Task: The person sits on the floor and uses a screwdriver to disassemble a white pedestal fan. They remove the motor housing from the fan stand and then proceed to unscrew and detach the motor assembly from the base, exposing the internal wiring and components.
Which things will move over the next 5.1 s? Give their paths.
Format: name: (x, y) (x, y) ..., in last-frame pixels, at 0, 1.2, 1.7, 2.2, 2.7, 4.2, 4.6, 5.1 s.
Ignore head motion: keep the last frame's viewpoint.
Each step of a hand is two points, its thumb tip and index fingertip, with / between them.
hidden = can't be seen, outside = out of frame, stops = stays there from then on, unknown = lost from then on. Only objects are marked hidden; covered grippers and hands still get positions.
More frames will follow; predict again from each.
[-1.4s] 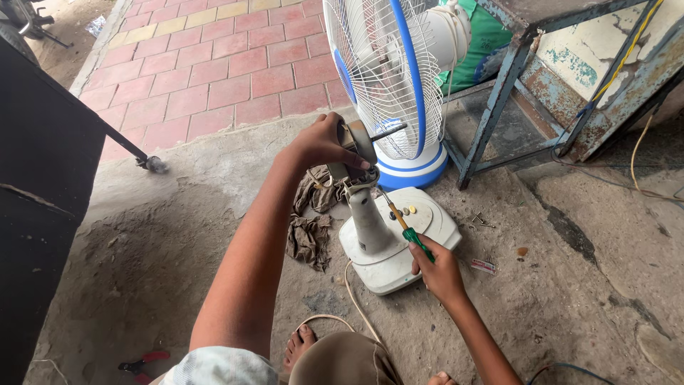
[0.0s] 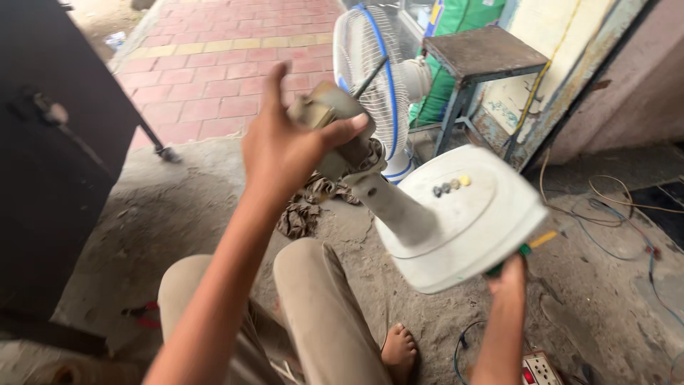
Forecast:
white fan stand with base: (438, 217) (390, 279) (389, 268) (389, 268) (389, 268) (393, 230) (394, 230) (403, 250)
metal fan motor: (331, 126) outside outside outside outside outside outside outside
green screwdriver handle: (507, 260) (386, 282) (331, 353) (346, 339) (335, 332) (365, 276) (344, 295) (304, 326)
yellow-sleeved screwdriver shaft: (543, 238) (344, 290) (297, 361) (218, 290) (212, 296) (322, 329) (300, 337) (275, 346)
left hand: (359, 133)/(281, 73) outside/(199, 372) outside/(263, 368) (183, 278)/(207, 270) (188, 287)/(214, 292) outside/(332, 375) stops
right hand: (523, 237)/(505, 236) (388, 315)/(383, 285) (350, 373)/(343, 342) (344, 353)/(334, 338) (330, 343)/(325, 323) (372, 270)/(375, 261) (340, 303)/(351, 281) (314, 316)/(319, 301)

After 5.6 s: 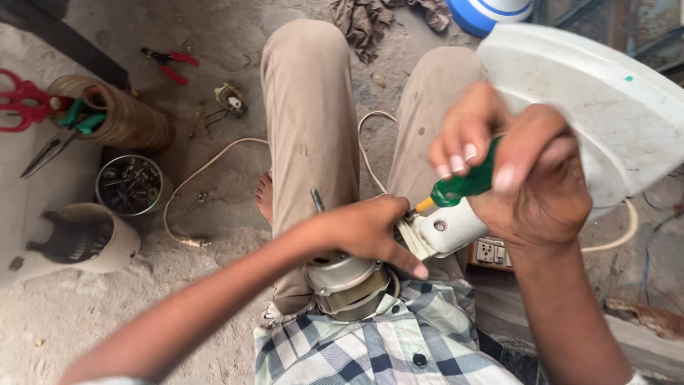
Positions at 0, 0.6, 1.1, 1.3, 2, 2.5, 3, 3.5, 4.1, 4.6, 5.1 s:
white fan stand with base: (593, 139) (565, 154) (561, 145) (568, 163) (572, 167) (545, 178) (529, 199) (548, 218) (418, 259) (434, 296) (434, 296)
metal fan motor: (348, 280) (342, 284) (346, 294) (349, 298) (343, 297) (356, 285) (347, 259) (305, 256) (259, 267) (198, 259) (193, 277)
green screwdriver handle: (470, 180) (445, 138) (447, 153) (484, 150) (443, 170) (388, 131) (516, 101) (452, 175) (398, 237) (324, 137) (451, 138)
yellow-sleeved screwdriver shaft: (423, 205) (414, 196) (408, 202) (417, 210) (419, 224) (393, 188) (488, 215) (572, 239) (443, 227) (274, 212) (383, 200)
left hand: (421, 276)/(401, 224) (405, 263)/(386, 221) (416, 287)/(380, 220) (419, 288)/(385, 214) (414, 284)/(375, 213) (400, 282)/(371, 226) (383, 263)/(330, 212) (325, 263)/(295, 207) (270, 275)/(251, 225) (221, 262)/(198, 223) (188, 286)/(174, 247)
right hand: (576, 146)/(525, 187) (487, 103)/(454, 110) (518, 135)/(484, 159) (577, 122)/(556, 179) (476, 129)/(462, 126) (393, 58)/(377, 84) (449, 122)/(437, 99) (436, 284)/(425, 228) (366, 254)/(362, 226) (348, 95)/(344, 88) (511, 83)/(481, 109)

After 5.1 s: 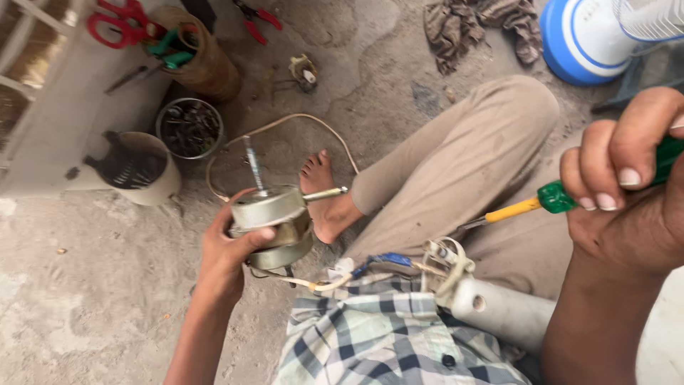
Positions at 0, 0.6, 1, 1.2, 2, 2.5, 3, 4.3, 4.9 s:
white fan stand with base: (524, 315) (623, 311) (602, 304) (601, 302) (658, 78) (564, 12) outside (474, 48) (474, 48)
metal fan motor: (271, 227) (332, 265) (379, 289) (379, 276) (402, 235) (521, 131) (514, 13) (396, 113) (457, 123)
green screwdriver handle: (609, 176) (548, 247) (525, 274) (610, 302) (633, 88) outside outside (548, 128) (544, 144)
yellow-sleeved screwdriver shaft: (504, 213) hidden hidden hidden hidden hidden hidden (494, 172) (514, 197)
left hand: (269, 234)/(254, 194) (324, 299)/(333, 210) (385, 352)/(394, 244) (398, 337)/(392, 222) (423, 253)/(395, 196) (558, 161)/(482, 85) outside (393, 108)/(383, 101) (447, 157)/(481, 93)
right hand: outside/(656, 159) (471, 342)/(475, 246) (498, 317)/(502, 260) (541, 324)/(570, 258) (559, 143)/(582, 61) (672, 25)/outside outside (558, 94)/(566, 84) (545, 113)/(543, 105)

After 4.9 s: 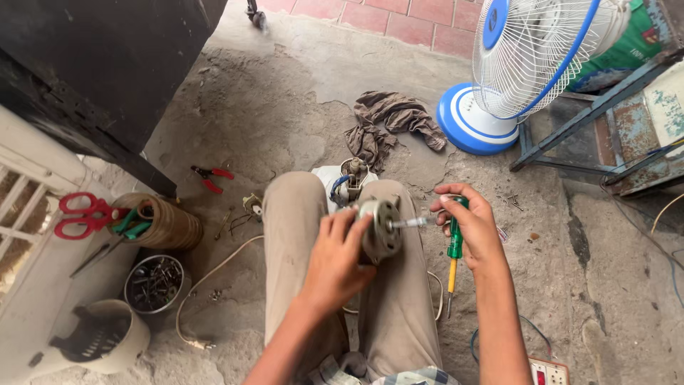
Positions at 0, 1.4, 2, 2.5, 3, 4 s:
white fan stand with base: (342, 184) (342, 184) (342, 184) (342, 184) (342, 184) (360, 169)
metal fan motor: (378, 227) (374, 261) stops
green screwdriver handle: (456, 227) outside (406, 251) (392, 263) (487, 142) (400, 75)
yellow-sleeved screwdriver shaft: (451, 282) hidden (271, 221) (269, 234) (404, 151) (376, 116)
left hand: (368, 268)/(370, 211) (310, 153)/(325, 140) (182, 198)/(233, 183) (197, 207)/(256, 210) (343, 165)/(343, 175) (362, 165)/(371, 141)
right hand: (445, 201)/(441, 194) (609, 105)/(596, 86) (427, 260)/(414, 240) (412, 273)/(399, 249) (504, 136)/(511, 117) (409, 65)/(409, 46)

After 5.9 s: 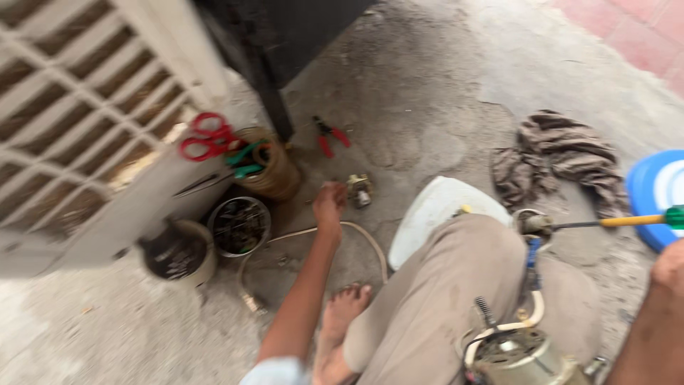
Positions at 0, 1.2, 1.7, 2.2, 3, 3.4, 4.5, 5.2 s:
white fan stand with base: (460, 214) (460, 214) (460, 214) (460, 214) (493, 227) (491, 222) (505, 221) (508, 224)
green screwdriver handle: (674, 217) outside (671, 181) outside outside outside outside (678, 198)
yellow-sleeved screwdriver shaft: (618, 221) (613, 178) (581, 193) (624, 205) (636, 209) (624, 204) (629, 214) (621, 224)
flat metal link strip: hidden hidden hidden (529, 187) (546, 196) (541, 188) (543, 198) (538, 197)
left hand: (332, 182)/(345, 182) (325, 194)/(322, 184) (327, 189)/(321, 187) (544, 197)/(535, 191) (564, 215)/(561, 215) (554, 201)/(556, 214) (534, 224)/(558, 219) (531, 223)/(557, 216)
right hand: outside outside outside outside outside outside outside (682, 165)/outside

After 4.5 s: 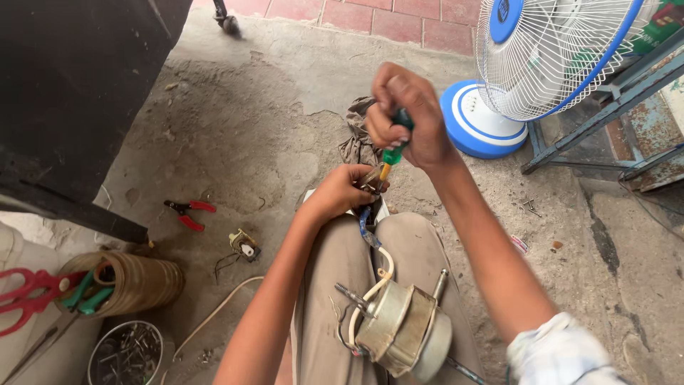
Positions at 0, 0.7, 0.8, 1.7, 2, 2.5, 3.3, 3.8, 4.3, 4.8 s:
white fan stand with base: (369, 205) (371, 211) (373, 209) (373, 212) (377, 217) (377, 224) stops
green screwdriver handle: (398, 136) (402, 143) (404, 150) (412, 154) (475, 116) (472, 191) (498, 240) (494, 240) (487, 239) (481, 243)
yellow-sleeved screwdriver shaft: (384, 173) (388, 182) (390, 179) (391, 186) (416, 175) (450, 229) (494, 301) (490, 299) (481, 296) (472, 297)
flat metal link strip: (369, 176) (367, 178) (367, 176) (367, 173) (377, 174) (366, 174) (380, 222) (380, 215) (376, 203) (373, 202)
left hand: (371, 202)/(384, 188) (371, 202)/(383, 185) (372, 202)/(384, 184) (375, 198)/(381, 176) (382, 196)/(380, 182) (399, 193)/(388, 187) (380, 186)/(398, 200) (388, 184)/(394, 192) (377, 188)/(370, 181) (374, 193)/(371, 182)
right hand: (396, 85)/(389, 108) (383, 122)/(407, 116) (396, 137)/(414, 121) (406, 159)/(402, 139) (470, 126)/(480, 87) (435, 200)/(436, 182) (460, 220)/(466, 217) (458, 223)/(464, 218) (454, 223)/(459, 218) (451, 223)/(454, 216)

